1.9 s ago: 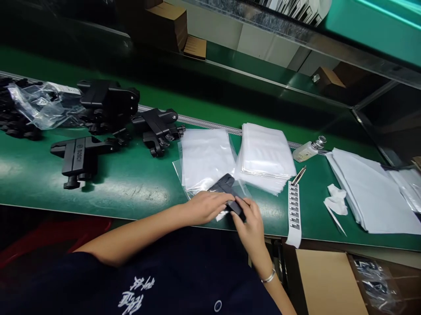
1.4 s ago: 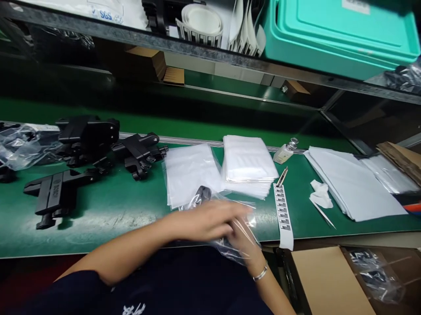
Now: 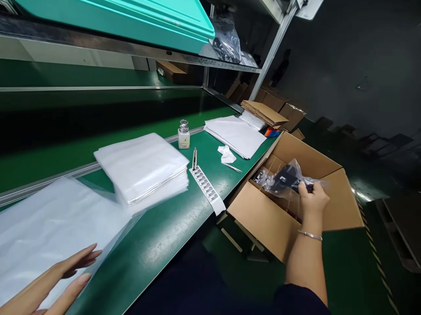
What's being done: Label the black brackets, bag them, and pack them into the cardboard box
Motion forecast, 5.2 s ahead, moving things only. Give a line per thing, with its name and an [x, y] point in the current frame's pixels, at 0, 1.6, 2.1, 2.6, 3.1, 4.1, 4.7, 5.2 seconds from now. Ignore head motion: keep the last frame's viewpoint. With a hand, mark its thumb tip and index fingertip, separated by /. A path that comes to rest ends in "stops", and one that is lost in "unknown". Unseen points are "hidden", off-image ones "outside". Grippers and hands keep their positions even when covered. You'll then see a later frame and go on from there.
black bracket: hidden hidden [56, 299] [77, 277] [77, 272] [38, 303] [46, 301] [61, 289]
right hand: [301, 185]/[305, 191] [87, 292]/[67, 271] [130, 271]/[111, 246] [153, 230]/[144, 227] [153, 225]/[143, 217] [128, 237]/[125, 233] [131, 238]/[127, 231] [132, 236]/[130, 226]

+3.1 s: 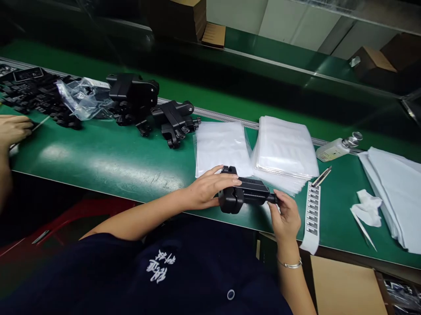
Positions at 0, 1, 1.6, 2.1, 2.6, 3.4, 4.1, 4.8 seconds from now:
black bracket: [243, 192] [233, 192] [234, 193] [236, 192] [232, 190] [231, 188] [233, 185] [226, 180]
left hand: [228, 199]/[239, 183] [222, 208]/[224, 179] [220, 206]/[221, 178] [217, 205]/[225, 206] [221, 194]/[220, 172] [221, 177]/[220, 166] [222, 170]/[223, 163] [213, 165]/[215, 160]
right hand: [271, 203]/[276, 194] [265, 199]/[255, 189] [265, 201]/[260, 191] [261, 197]/[260, 188] [263, 200]/[258, 193] [257, 197]/[254, 191] [257, 191]/[255, 190] [248, 185]/[246, 181]

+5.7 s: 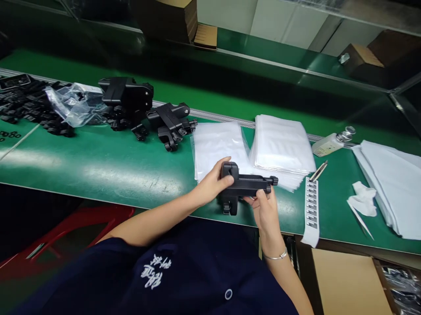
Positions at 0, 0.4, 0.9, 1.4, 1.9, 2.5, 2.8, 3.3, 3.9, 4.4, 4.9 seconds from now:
black bracket: [242, 186] [247, 202] [244, 193] [225, 195] [219, 181] [217, 178] [217, 178] [217, 178] [236, 192] stops
white strip of labels: [312, 211] [312, 211] [312, 211] [312, 211] [309, 213] [298, 213] [298, 212] [301, 206] stops
small label sticker: hidden hidden hidden hidden hidden [298, 224] [298, 223] [301, 217] [238, 192] stops
left hand: [233, 176]/[232, 159] [249, 173]/[252, 175] [223, 184]/[233, 174] [223, 170]/[233, 179] [226, 167]/[221, 159] [303, 225]/[298, 216] [302, 221]/[297, 216] [264, 197]/[272, 188] [226, 189]/[236, 177] stops
right hand: [260, 189]/[258, 180] [263, 194]/[250, 192] [270, 199]/[263, 189] [230, 209]/[241, 194] [320, 237]/[321, 238] [293, 230]/[300, 219] [299, 230]/[298, 226] [306, 229]/[299, 221] [245, 188]/[243, 197] stops

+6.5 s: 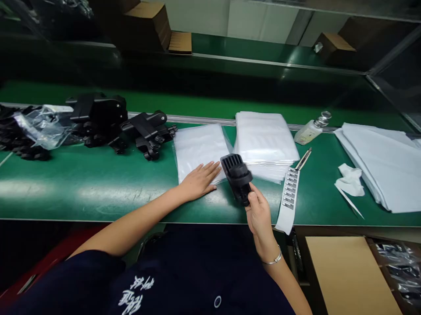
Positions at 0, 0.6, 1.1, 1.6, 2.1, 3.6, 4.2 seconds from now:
black bracket: [237, 179] [255, 182] [258, 190] [258, 202] [259, 217] [228, 204] [209, 185]
clear plastic bag: [202, 153] [212, 173] [210, 178] [209, 180] [206, 182] [203, 185] [225, 210]
small label sticker: hidden hidden hidden hidden hidden [228, 203] [204, 194]
left hand: [217, 189]/[221, 175] [232, 213]/[238, 198] [225, 204]/[218, 201] [201, 198]/[215, 190] [211, 186]/[205, 193] [204, 200]/[202, 207] [241, 228]/[266, 213]
right hand: [252, 191]/[245, 180] [277, 197]/[261, 190] [274, 198]/[258, 188] unknown

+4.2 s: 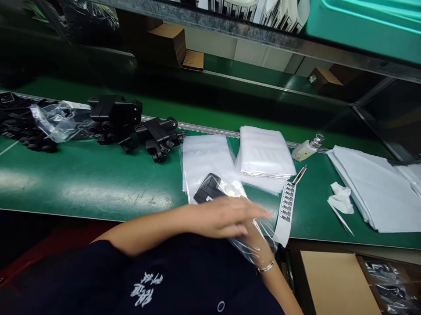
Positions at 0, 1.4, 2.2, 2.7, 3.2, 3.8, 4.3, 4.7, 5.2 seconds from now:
black bracket: [212, 191] outside hidden hidden hidden hidden hidden hidden hidden
clear plastic bag: [230, 214] outside hidden hidden hidden hidden hidden hidden hidden
black bracket: [114, 110] [114, 110] [114, 110] [115, 111] [166, 163] [229, 205] [228, 203] [235, 200] [212, 202]
clear plastic bag: [208, 159] [220, 180] [219, 190] [209, 181] stops
small label sticker: [209, 199] outside hidden hidden hidden hidden hidden hidden hidden
left hand: [247, 231]/[270, 219] [227, 201]/[236, 191] [222, 192]/[228, 183] [105, 100]/[89, 101] [172, 172]/[179, 167] [227, 191]/[225, 185] [226, 188]/[227, 183] [218, 208]/[229, 195] [204, 188]/[209, 179]
right hand: [227, 217]/[223, 201] outside unknown

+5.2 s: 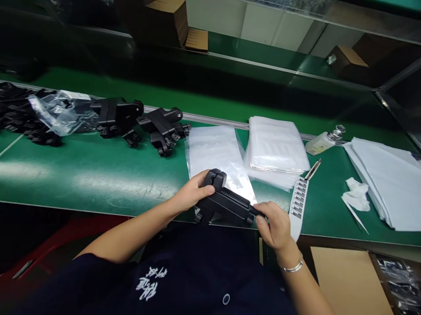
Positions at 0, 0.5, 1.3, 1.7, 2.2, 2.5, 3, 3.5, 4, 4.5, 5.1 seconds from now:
black bracket: [224, 202] [225, 190] [241, 189] [240, 186] [224, 173] [243, 194] [257, 202] [249, 200] [232, 201] [228, 185] [235, 187]
white strip of labels: [298, 206] [298, 206] [298, 206] [298, 206] [298, 206] [298, 206] [298, 206] [298, 206] [298, 206] [294, 209] [291, 213]
left hand: [217, 189]/[220, 177] [214, 185]/[211, 168] [226, 174]/[228, 168] [226, 172]/[226, 167] [206, 153]/[216, 161] [238, 198]/[237, 160] [236, 215]/[247, 180] [229, 185]/[236, 192] [233, 173]/[238, 182] [232, 171]/[227, 161] [306, 228]/[300, 219]
right hand: [258, 215]/[252, 205] [258, 197]/[251, 193] [265, 193]/[261, 194] [265, 192]/[259, 190] [246, 206]/[250, 182] [257, 189]/[248, 185] [272, 211]/[268, 189] [272, 204]/[266, 202] [240, 216]/[246, 199] [302, 239]/[307, 241] [308, 242]/[305, 236]

